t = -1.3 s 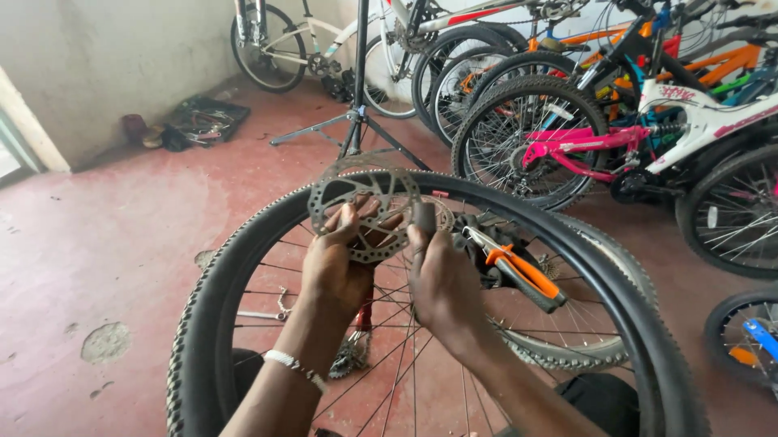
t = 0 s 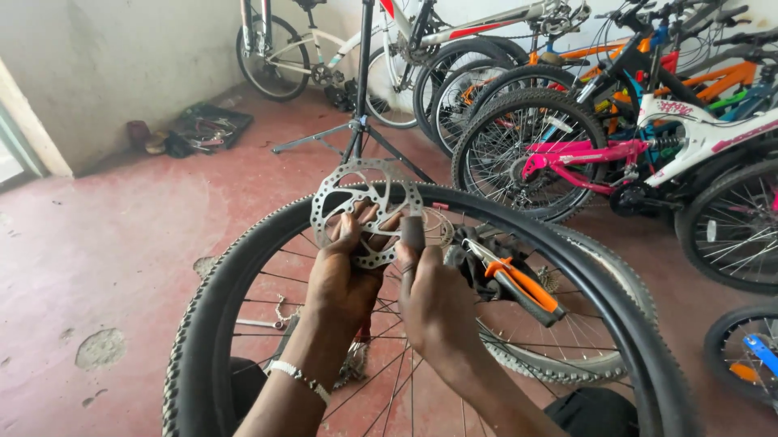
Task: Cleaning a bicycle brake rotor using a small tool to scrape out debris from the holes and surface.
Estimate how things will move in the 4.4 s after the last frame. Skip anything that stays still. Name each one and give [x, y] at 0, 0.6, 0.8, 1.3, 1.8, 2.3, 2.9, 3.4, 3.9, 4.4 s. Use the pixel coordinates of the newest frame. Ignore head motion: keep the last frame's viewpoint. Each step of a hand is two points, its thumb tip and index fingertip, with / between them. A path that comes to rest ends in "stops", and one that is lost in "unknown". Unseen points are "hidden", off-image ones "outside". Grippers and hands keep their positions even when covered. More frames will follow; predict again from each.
silver perforated brake rotor: [367, 214] [367, 213] [368, 215] [365, 215] [400, 215] [392, 235] [373, 228] [381, 233] [367, 222] [367, 219]
small dark scraping tool: [412, 234] [409, 242] [395, 263] [391, 266] [444, 235] [451, 225] [415, 257] [426, 234] [402, 248] [438, 231]
left hand: [346, 218]/[362, 201] [344, 215]/[361, 198] [349, 219]/[366, 203] [345, 217]/[363, 203] [344, 199]/[377, 201] [362, 218]/[380, 210] [341, 219]/[347, 214] [350, 226]/[357, 216] [333, 221]/[343, 208] [331, 217]/[346, 204]
right hand: [402, 250]/[423, 275] [399, 256]/[419, 281] [392, 283]/[405, 304] [386, 284]/[405, 306] [432, 250]/[432, 275] [443, 235]/[446, 270] [408, 273]/[424, 299] [419, 248]/[428, 276] [400, 268]/[405, 296] [449, 248]/[441, 257]

